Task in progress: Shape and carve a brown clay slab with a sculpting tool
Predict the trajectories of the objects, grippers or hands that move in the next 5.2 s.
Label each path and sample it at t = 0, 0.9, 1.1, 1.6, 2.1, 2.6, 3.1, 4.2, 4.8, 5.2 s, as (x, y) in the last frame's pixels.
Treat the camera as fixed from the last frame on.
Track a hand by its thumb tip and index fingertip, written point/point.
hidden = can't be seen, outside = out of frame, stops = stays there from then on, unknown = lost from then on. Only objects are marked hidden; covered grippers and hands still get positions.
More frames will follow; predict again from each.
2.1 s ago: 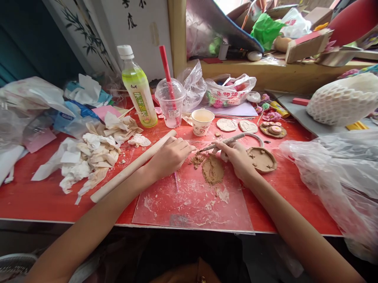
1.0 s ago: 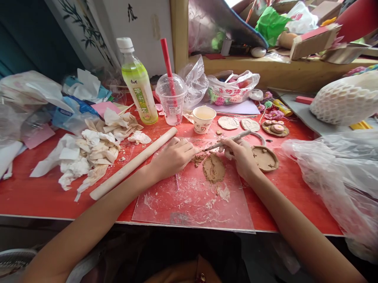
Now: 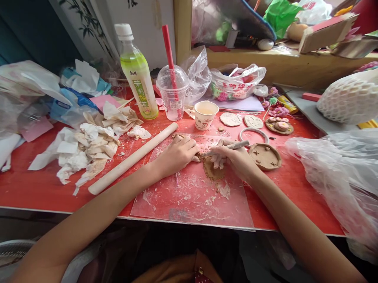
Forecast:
gray sculpting tool: (226, 149) (233, 139) (233, 139) (224, 143) (225, 147) (227, 144) (226, 150) (222, 147) (231, 139) (230, 140)
left hand: (200, 159)/(194, 154) (184, 136)/(187, 132) (183, 137)/(188, 133) (186, 140)/(189, 131) (185, 150)/(199, 150) (178, 153)/(200, 156) (179, 157)/(200, 159) (195, 152)/(198, 148) (182, 136)/(186, 131) (185, 141)/(185, 134)
right hand: (213, 148)/(219, 153) (227, 136)/(230, 141) (226, 136)/(228, 140) (216, 143)/(218, 149) (215, 147)/(217, 154) (220, 143)/(223, 149) (216, 148)/(221, 156) (213, 145)/(214, 148) (227, 135)/(225, 138) (225, 137)/(227, 142)

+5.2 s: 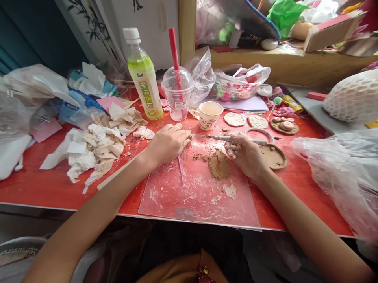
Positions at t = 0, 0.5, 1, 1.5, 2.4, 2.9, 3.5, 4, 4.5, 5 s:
gray sculpting tool: (236, 140) (228, 146) (227, 151) (232, 146) (237, 170) (229, 170) (231, 171) (244, 165) (251, 157) (249, 144)
left hand: (190, 141)/(190, 134) (194, 150)/(200, 131) (199, 158)/(204, 143) (195, 143)/(198, 140) (194, 158)/(197, 161) (200, 163)/(200, 161) (203, 156)/(201, 158) (188, 134)/(190, 135) (187, 137)/(187, 137) (188, 139)/(188, 131)
right hand: (231, 137)/(232, 142) (219, 144)/(223, 151) (216, 148)/(221, 159) (224, 143)/(224, 149) (222, 161)/(231, 169) (216, 162)/(222, 172) (215, 164)/(220, 170) (227, 155)/(231, 165) (236, 151)/(237, 158) (241, 141)/(237, 147)

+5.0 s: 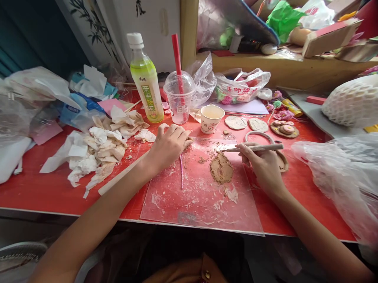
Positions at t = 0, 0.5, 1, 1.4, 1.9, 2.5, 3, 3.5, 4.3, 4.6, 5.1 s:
gray sculpting tool: (251, 149) (229, 132) (233, 136) (232, 137) (232, 138) (236, 138) (234, 140) (224, 150) (228, 138) (231, 136) (235, 133)
left hand: (190, 142)/(189, 134) (196, 147)/(198, 139) (202, 160)/(205, 155) (204, 165)/(210, 160) (203, 164)/(207, 160) (203, 165)/(207, 160) (203, 165)/(207, 160) (204, 165)/(207, 159) (205, 160)/(206, 148) (206, 158)/(213, 150) (212, 159)/(211, 156)
right hand: (243, 145)/(239, 151) (231, 115)/(229, 115) (241, 116)/(247, 117) (239, 116)/(245, 118) (236, 119)/(243, 120) (240, 119)/(247, 121) (236, 121)/(243, 123) (217, 133)/(223, 135) (234, 123)/(235, 126) (242, 120)/(240, 123) (247, 117)/(247, 120)

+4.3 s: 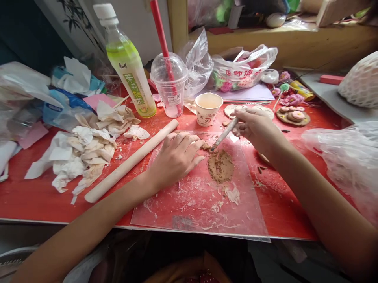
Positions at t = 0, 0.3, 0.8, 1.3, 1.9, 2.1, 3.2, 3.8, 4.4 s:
gray sculpting tool: (227, 130) (230, 128) (235, 124) (234, 125) (233, 127) (234, 128) (235, 134) (234, 130) (229, 136)
left hand: (201, 157)/(202, 143) (202, 155)/(210, 145) (209, 156)/(208, 152) (182, 130)/(187, 120) (186, 137)/(185, 135) (184, 137)/(184, 134) (193, 147)/(199, 140) (198, 152)/(201, 147) (198, 153)/(200, 148)
right hand: (234, 113)/(234, 116) (243, 109)/(241, 112) (249, 104)/(249, 108) (245, 109)/(247, 112) (244, 110)/(244, 112) (244, 109)/(244, 112) (239, 118)/(244, 121) (242, 110)/(247, 113) (232, 119)/(237, 122)

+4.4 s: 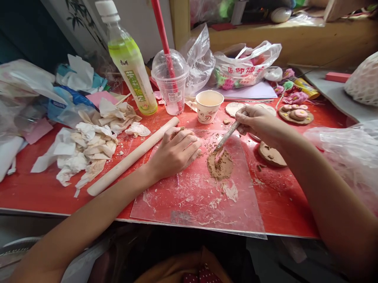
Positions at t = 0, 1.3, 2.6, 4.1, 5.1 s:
gray sculpting tool: (229, 134) (214, 152) (237, 130) (242, 133) (242, 136)
right hand: (232, 116)/(238, 119) (213, 135)/(221, 139) (247, 112)/(250, 114) (249, 113)/(252, 118) (247, 116)/(252, 121)

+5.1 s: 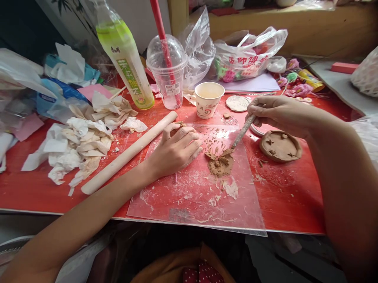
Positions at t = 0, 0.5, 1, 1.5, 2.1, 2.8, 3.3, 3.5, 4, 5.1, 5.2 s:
gray sculpting tool: (243, 130) (241, 135) (235, 138) (231, 144) (225, 151) (219, 125) (219, 123) (219, 124) (226, 116) stops
flat brown clay slab: (220, 164) (220, 164) (220, 165) (221, 171) (221, 177) stops
clear plastic work sheet: (197, 178) (197, 178) (196, 180) (195, 183) (194, 187) stops
left hand: (197, 149)/(201, 147) (197, 148)/(199, 146) (198, 148)/(200, 145) (197, 147)/(200, 146) (196, 148)/(197, 145) (193, 137)/(200, 133) (181, 124)/(184, 125) (181, 121)/(185, 125) (200, 159)/(207, 156) (215, 179)/(222, 157) (221, 189)/(227, 161)
right hand: (248, 110)/(253, 115) (242, 116)/(250, 122) (232, 122)/(240, 128) (224, 129)/(233, 134) (216, 136)/(223, 140) (227, 111)/(227, 118) (230, 110)/(229, 116) (230, 111)/(229, 115) (237, 105)/(237, 110) stops

